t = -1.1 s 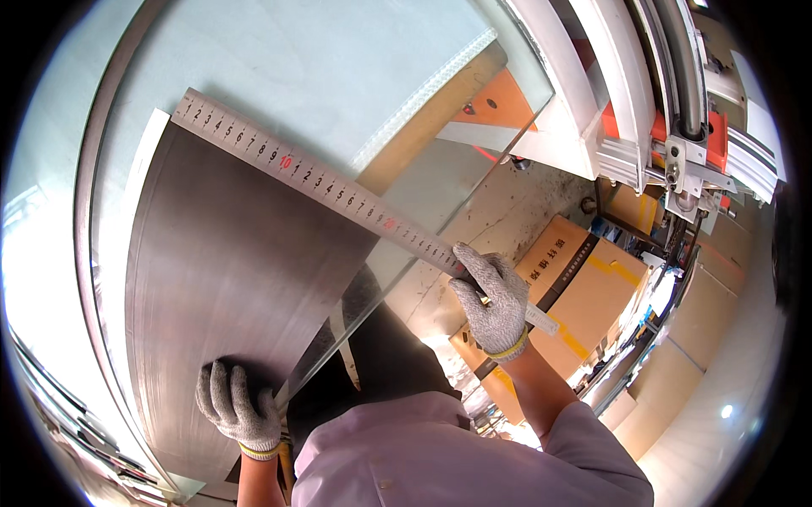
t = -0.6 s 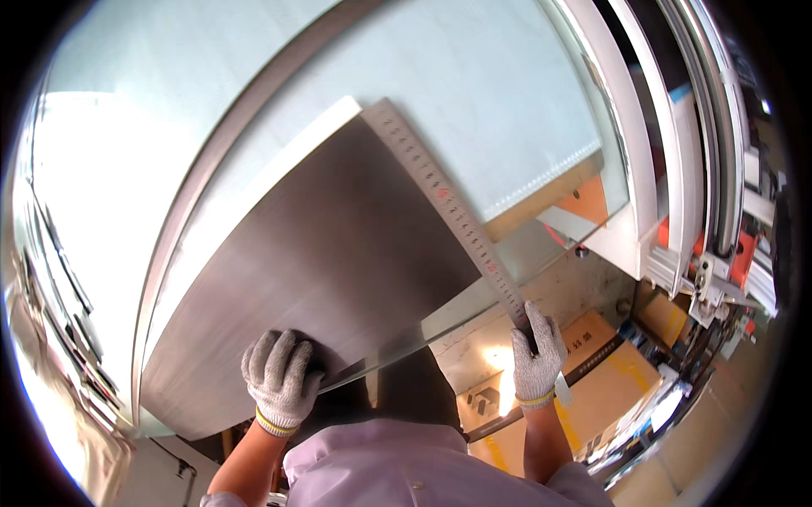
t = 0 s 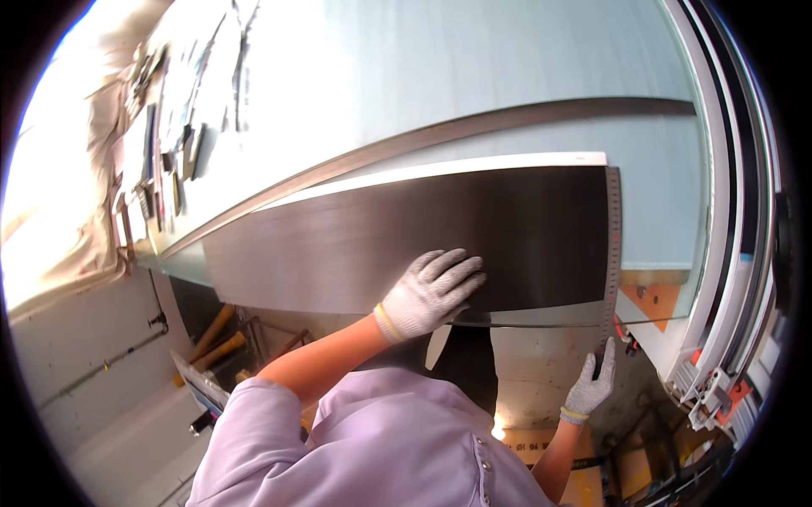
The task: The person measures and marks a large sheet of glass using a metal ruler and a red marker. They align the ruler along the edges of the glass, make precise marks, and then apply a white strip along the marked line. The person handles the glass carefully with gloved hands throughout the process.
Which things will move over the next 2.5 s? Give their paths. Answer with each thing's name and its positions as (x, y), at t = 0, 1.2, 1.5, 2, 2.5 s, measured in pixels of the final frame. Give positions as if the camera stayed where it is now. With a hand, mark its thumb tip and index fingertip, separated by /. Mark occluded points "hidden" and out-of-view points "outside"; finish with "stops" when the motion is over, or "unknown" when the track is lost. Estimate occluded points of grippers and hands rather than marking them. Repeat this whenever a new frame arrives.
short steel ruler with red and black numbers: (613, 273) (689, 338) (608, 322) (221, 263) (277, 297)
left hand: (458, 303)/(481, 277) (460, 303)/(480, 274) (433, 333)/(443, 281) (239, 333)/(236, 330) (278, 361)/(275, 359)
right hand: (592, 357)/(612, 339) (647, 359)/(679, 340) (594, 324)/(595, 283) (228, 227)/(218, 211) (231, 204)/(229, 193)

